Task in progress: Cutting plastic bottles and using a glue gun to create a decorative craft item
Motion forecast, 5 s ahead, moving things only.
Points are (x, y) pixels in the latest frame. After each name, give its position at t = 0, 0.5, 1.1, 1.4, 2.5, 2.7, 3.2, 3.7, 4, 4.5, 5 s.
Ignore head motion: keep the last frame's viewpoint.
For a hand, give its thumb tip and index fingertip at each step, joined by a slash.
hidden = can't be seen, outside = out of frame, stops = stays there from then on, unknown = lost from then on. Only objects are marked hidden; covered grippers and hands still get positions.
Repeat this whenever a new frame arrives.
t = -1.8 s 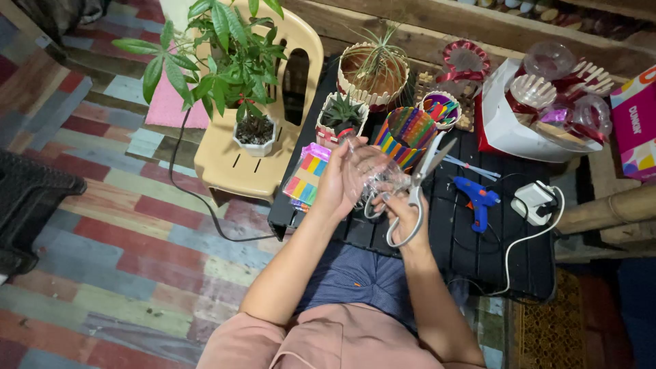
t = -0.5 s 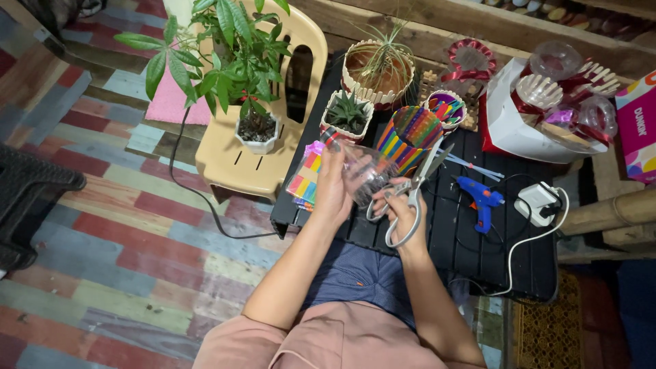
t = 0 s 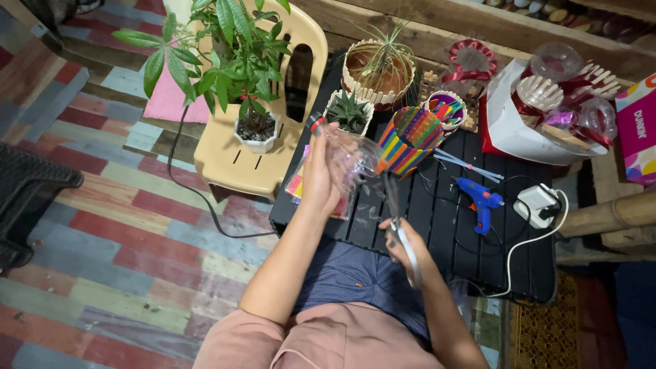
scissors with gray-white handles: (396, 222) (387, 215) (388, 211) (389, 209) (389, 209) (390, 209) (390, 209) (389, 210) (389, 210) (388, 210) (382, 212)
clear plastic bottle top: (348, 153) (362, 161) (366, 162) (368, 162) (368, 161) (368, 161) (369, 161) (369, 162) (370, 162) (368, 161) (358, 155)
left hand: (319, 131)/(334, 125) (337, 136)/(352, 130) (341, 136)/(356, 130) (343, 136)/(359, 131) (344, 135)/(360, 129) (345, 135)/(360, 129) (346, 135)/(362, 129) (349, 136)/(361, 130) (347, 134)/(360, 129) (345, 135)/(358, 130) (335, 130)/(351, 125)
right hand: (385, 242)/(382, 226) (384, 226)/(373, 227) (385, 221)/(374, 223) (386, 220)/(375, 223) (385, 221)/(376, 222) (385, 220)/(375, 221) (385, 220)/(375, 221) (384, 220)/(377, 224) (382, 223)/(378, 226) (379, 223)/(376, 228) (385, 234)/(370, 222)

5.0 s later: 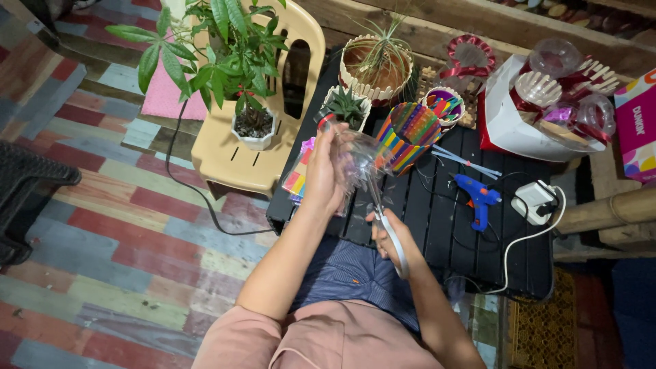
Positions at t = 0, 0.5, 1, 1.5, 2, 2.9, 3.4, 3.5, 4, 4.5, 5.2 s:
clear plastic bottle top: (355, 153) (360, 157) (364, 158) (365, 159) (362, 159) (357, 155) (363, 159) stops
left hand: (331, 127)/(348, 123) (341, 131)/(352, 129) (345, 130)/(357, 129) (346, 129)/(358, 128) (342, 130)/(352, 130) (334, 130)/(347, 131) (347, 133)/(354, 131) stops
right hand: (382, 232)/(367, 220) (386, 224)/(370, 217) (383, 221)/(372, 219) (380, 221)/(373, 222) (375, 222)/(374, 226) (381, 235)/(369, 221) (387, 223)/(370, 216) (386, 222)/(370, 215) (383, 220)/(372, 217) (380, 219)/(374, 221) (376, 220)/(374, 224)

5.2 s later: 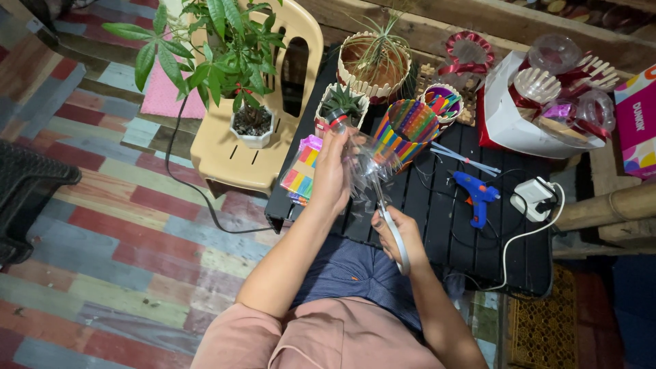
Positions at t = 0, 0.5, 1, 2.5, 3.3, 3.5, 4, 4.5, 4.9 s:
scissors with gray-white handles: (382, 206) (380, 208) (378, 207) (425, 189) (386, 198) (375, 207) (378, 204) stops
clear plastic bottle top: (364, 158) (361, 157) (351, 150) (329, 136) (352, 151) (344, 141) (358, 151) stops
left hand: (344, 131)/(352, 131) (339, 131)/(349, 131) (333, 125)/(339, 127) (296, 119)/(309, 118) (330, 125)/(333, 127) (322, 117)/(328, 118) (339, 124)/(343, 125) stops
right hand: (374, 218)/(373, 222) (373, 219)/(371, 225) (380, 230)/(365, 217) (395, 198)/(406, 185) (370, 209)/(375, 199) (357, 224)/(363, 206) (371, 216)/(365, 212) stops

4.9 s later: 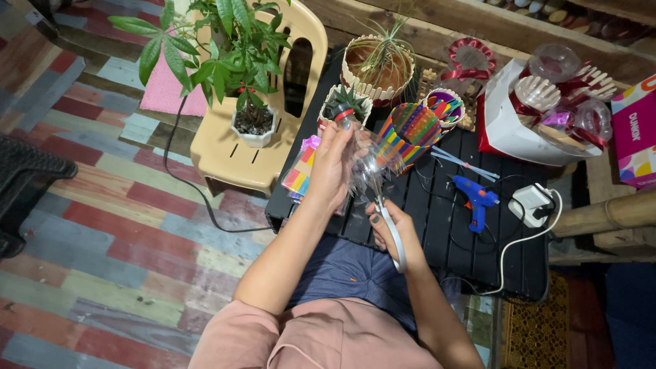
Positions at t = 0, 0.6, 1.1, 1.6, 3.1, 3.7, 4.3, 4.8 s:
scissors with gray-white handles: (380, 204) (381, 205) (379, 206) (390, 197) (462, 174) (466, 178) (466, 155) (463, 131)
clear plastic bottle top: (366, 153) (367, 154) (363, 154) (347, 147) (392, 173) (390, 161) (402, 155) (412, 130)
left hand: (347, 124)/(352, 126) (349, 125)/(352, 126) (347, 125)/(352, 126) (324, 128)/(332, 123) (355, 178)/(361, 167) (365, 176)/(378, 175) (375, 170)/(386, 168) (379, 144)/(392, 136)
right hand: (372, 213)/(366, 213) (372, 217)/(369, 217) (366, 219)/(367, 219) (375, 204)/(375, 200) (444, 170)/(439, 161) (438, 179)/(441, 166) (431, 166)/(452, 142) (433, 143)/(449, 108)

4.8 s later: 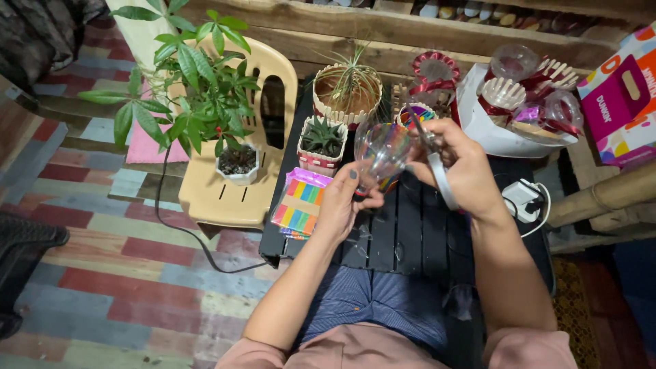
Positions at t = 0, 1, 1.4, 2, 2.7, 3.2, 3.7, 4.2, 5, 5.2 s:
scissors with gray-white handles: (432, 150) (402, 155) (460, 140) (427, 124) (429, 117) (435, 117) (440, 169) (435, 172) (453, 138) (445, 133)
clear plastic bottle top: (384, 154) (383, 145) (387, 146) (390, 144) stops
left hand: (355, 171)/(367, 161) (353, 210)/(357, 204) (346, 193)/(349, 187) (367, 144)/(376, 131) (371, 133)/(373, 131) (368, 131)/(371, 122) (398, 157)/(395, 155) (394, 159)/(389, 155) (369, 172)/(355, 127) (382, 165)/(356, 122)
right hand: (405, 165)/(413, 129) (407, 164)/(396, 140) (443, 147)/(453, 126) (413, 133)/(423, 120) (414, 132)/(418, 121) (418, 129)/(425, 122) (420, 177)/(425, 171) (414, 180)/(418, 172) (424, 149)/(438, 130) (418, 142)/(431, 124)

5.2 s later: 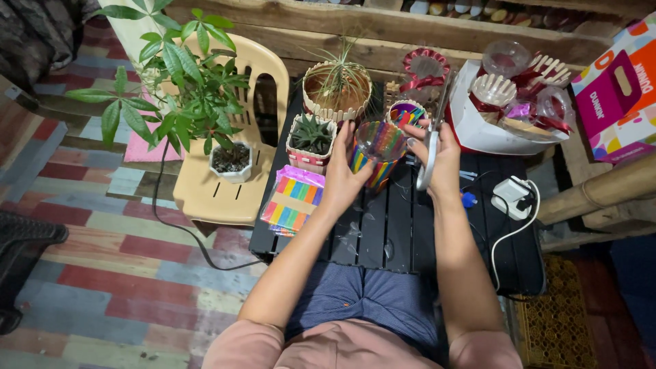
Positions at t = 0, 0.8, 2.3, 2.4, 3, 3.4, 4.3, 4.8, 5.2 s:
scissors with gray-white handles: (435, 131) (432, 131) (438, 143) (438, 143) (437, 142) (430, 138) (429, 167) (430, 175) (417, 223)
left hand: (372, 164)/(345, 120) (374, 159)/(351, 118) (366, 161)/(352, 119) (367, 161)/(353, 118) (368, 162)/(353, 118) (373, 163)/(355, 117) (353, 195)/(343, 164) (352, 204)/(343, 176) (342, 182)/(343, 175)
right hand: (407, 141)/(421, 122) (406, 136)/(421, 121) (413, 145)/(425, 134) (415, 145)/(426, 133) (412, 145)/(425, 134) (404, 147)/(420, 132) (407, 167)/(416, 160) (407, 175)/(416, 168) (416, 243)/(423, 221)

